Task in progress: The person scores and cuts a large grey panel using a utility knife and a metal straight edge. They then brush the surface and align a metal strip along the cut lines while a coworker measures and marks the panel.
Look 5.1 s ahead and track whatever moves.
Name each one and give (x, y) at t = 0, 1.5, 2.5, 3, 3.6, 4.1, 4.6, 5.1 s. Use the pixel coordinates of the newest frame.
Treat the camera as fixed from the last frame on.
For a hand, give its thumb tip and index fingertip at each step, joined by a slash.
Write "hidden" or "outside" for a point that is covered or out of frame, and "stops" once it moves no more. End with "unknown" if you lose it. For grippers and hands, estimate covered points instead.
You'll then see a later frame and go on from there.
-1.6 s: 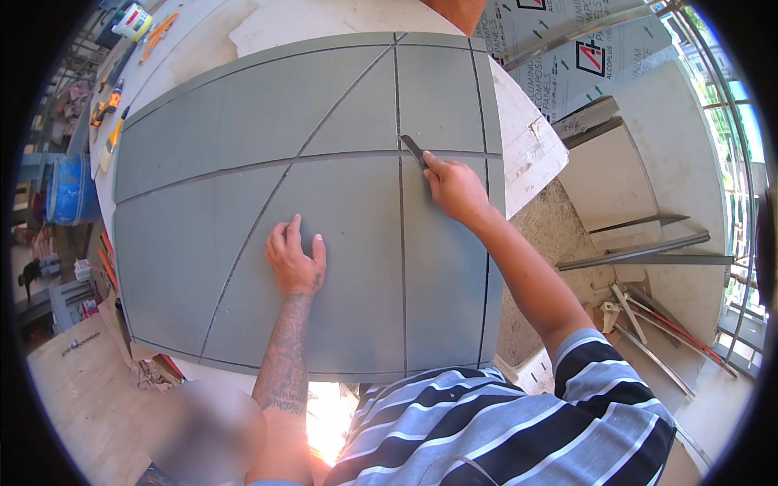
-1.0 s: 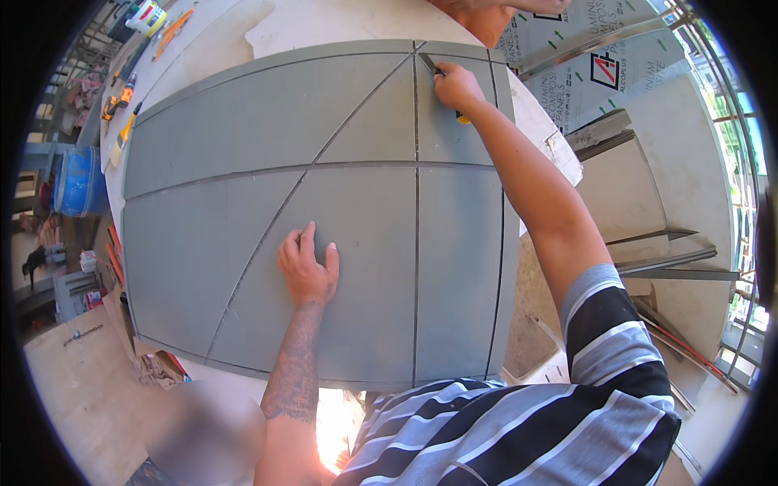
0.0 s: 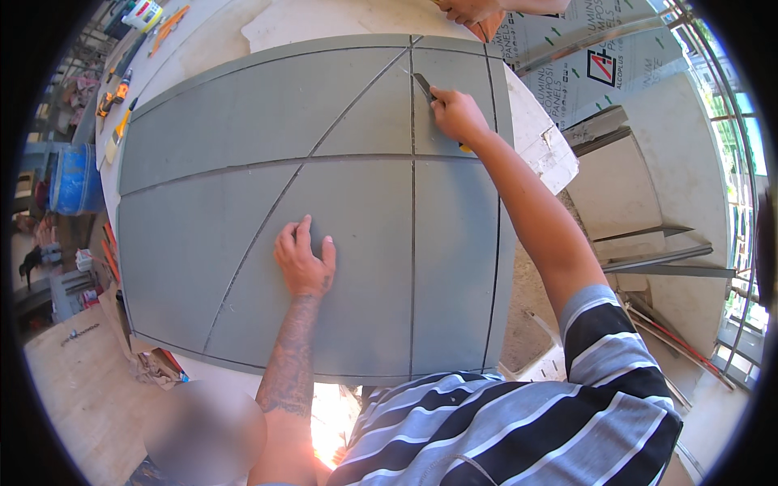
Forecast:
yellow and black utility knife: (432, 98) (439, 144) (520, 312) (546, 355) (437, 329) (427, 338) (352, 353) (292, 322)
left hand: (326, 240)/(307, 218) (326, 238)/(307, 216) (402, 122)/(390, 117) (429, 304)/(431, 284) (320, 351)/(321, 336) (352, 381)/(349, 363) (368, 388)/(373, 373) (303, 359)/(317, 347)
right hand: (436, 103)/(432, 91) (447, 154)/(440, 137) (517, 325)/(525, 304) (552, 346)/(562, 333) (435, 324)/(430, 329) (425, 346)/(409, 318) (346, 357)/(338, 331) (290, 343)/(286, 326)

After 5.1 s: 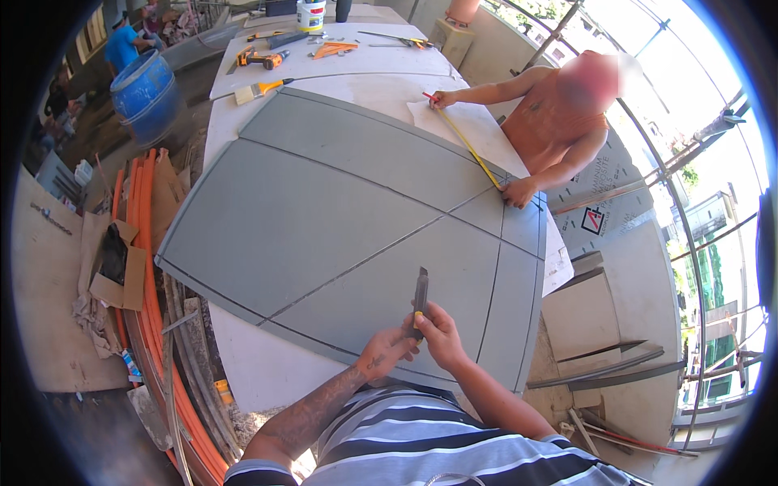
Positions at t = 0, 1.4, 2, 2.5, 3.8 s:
yellow and black utility knife: (419, 306) (341, 260) (300, 282) (402, 287) (382, 282)
left hand: (413, 341)/(418, 339) (314, 272)/(319, 265) (293, 302)/(296, 280) (395, 315)/(398, 294) (369, 290)/(374, 284)
right hand: (418, 319)/(411, 309) (424, 293)/(429, 277) (427, 292)/(430, 275) (405, 294)/(388, 295) (388, 292)/(375, 303)

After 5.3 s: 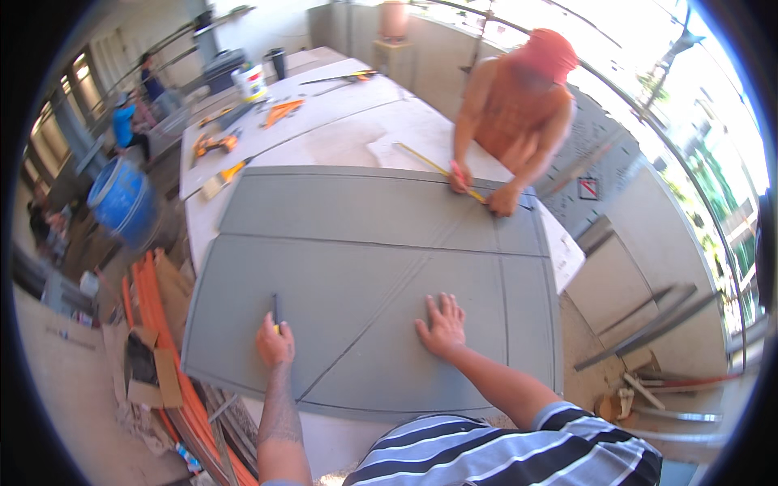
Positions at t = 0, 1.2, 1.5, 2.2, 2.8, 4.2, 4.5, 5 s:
yellow and black utility knife: (277, 318) (279, 115) stops
yellow-handled paintbrush: (225, 177) (225, 177) (233, 172) (351, 198) (246, 378) (413, 442) (601, 270) (481, 242)
left hand: (284, 324)/(269, 314) (230, 173)/(220, 155) (235, 177)/(226, 167) (341, 195)/(340, 190) (246, 381)/(246, 373) (421, 422)/(411, 409) (356, 434)/(346, 419) (392, 373)/(389, 361)
right hand: (419, 322)/(433, 297) (431, 336)/(445, 310) (435, 344)/(450, 317) (428, 328)/(438, 301) (470, 343)/(473, 324) (438, 439)/(420, 430) (584, 277)/(585, 281) (502, 243)/(503, 239)

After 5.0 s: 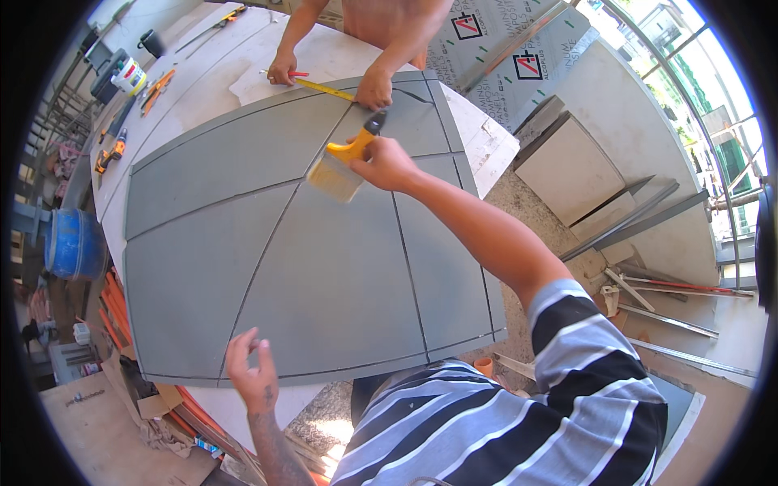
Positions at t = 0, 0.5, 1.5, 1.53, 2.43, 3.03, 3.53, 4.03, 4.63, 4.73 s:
yellow-handled paintbrush: (349, 154) (385, 118) (397, 127) (398, 126) (523, 368) (528, 317) (303, 374) (286, 218) (253, 345) (246, 384)
left hand: (263, 346)/(256, 333) (267, 318)/(257, 318) (267, 320)/(257, 320) (266, 320)/(257, 320) (263, 316)/(255, 317) (262, 314)/(255, 314) (217, 401)/(212, 394) (318, 463)/(318, 462) (346, 450)/(344, 449) (342, 449)/(340, 449)
right hand: (377, 148)/(381, 143) (382, 122)/(396, 118) (388, 124)/(402, 118) (388, 122)/(402, 115) (527, 360)/(521, 349) (535, 331)/(528, 324) (309, 401)/(296, 392) (292, 241)/(286, 230) (262, 327)/(254, 325) (251, 351)/(242, 349)

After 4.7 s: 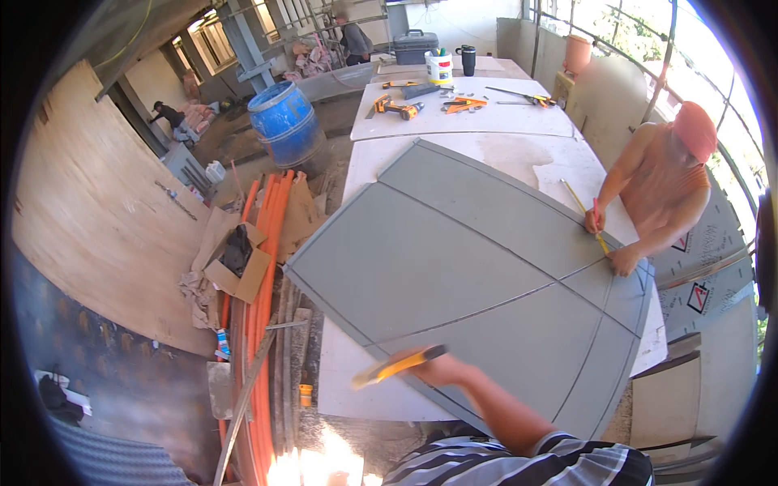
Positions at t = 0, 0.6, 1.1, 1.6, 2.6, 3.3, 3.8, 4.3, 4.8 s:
yellow-handled paintbrush: (391, 367) (466, 308) (391, 319) (350, 374) (439, 377) (529, 420) (342, 337) (384, 324) (545, 388)
left hand: (356, 467)/(351, 465) outside (362, 478)/(356, 476) outside (386, 478)/(384, 477) (378, 457)/(374, 452) (373, 460)/(371, 458) (351, 388)/(346, 381) (386, 344)/(387, 343)
right hand: (427, 352)/(420, 344) (465, 319)/(464, 315) (393, 329)/(396, 319) (362, 368)/(369, 359) (435, 377)/(445, 368) (521, 413)/(516, 403) (353, 343)/(347, 332) (393, 331)/(394, 318) (548, 391)/(546, 379)

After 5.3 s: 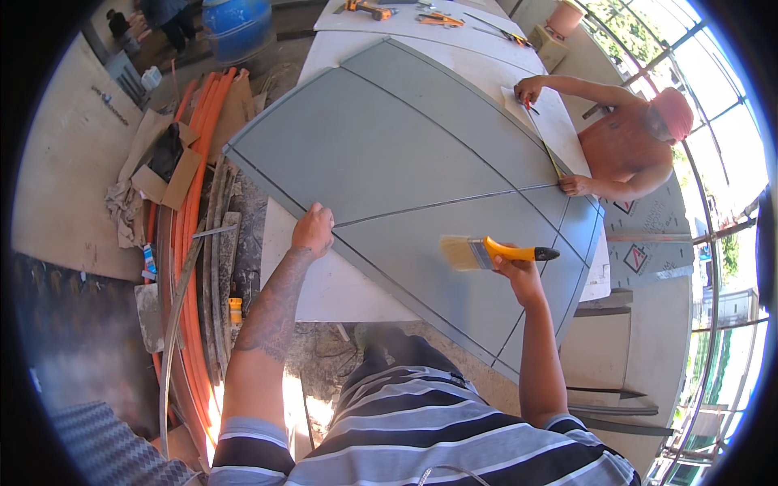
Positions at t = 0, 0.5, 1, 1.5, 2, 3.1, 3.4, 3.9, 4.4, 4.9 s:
yellow-handled paintbrush: (492, 253) (394, 209) (389, 150) (455, 105) (308, 123) (252, 154) (279, 162) (334, 205) (422, 284) (504, 275)
left hand: (328, 224)/(327, 224) (247, 320)/(250, 322) (310, 395)/(314, 400) (286, 403)/(290, 406) (279, 306)/(270, 302) (293, 264)/(267, 271) (291, 264)/(268, 271) (286, 258)/(264, 268) (284, 256)/(263, 266) (279, 257)/(260, 265)
right hand: (496, 256)/(495, 245) (414, 219)/(412, 208) (382, 163)/(384, 162) (433, 112)/(434, 116) (314, 137)/(316, 136) (250, 158)/(259, 158) (273, 160)/(283, 162) (327, 196)/(334, 197) (419, 289)/(422, 282) (506, 291)/(502, 274)

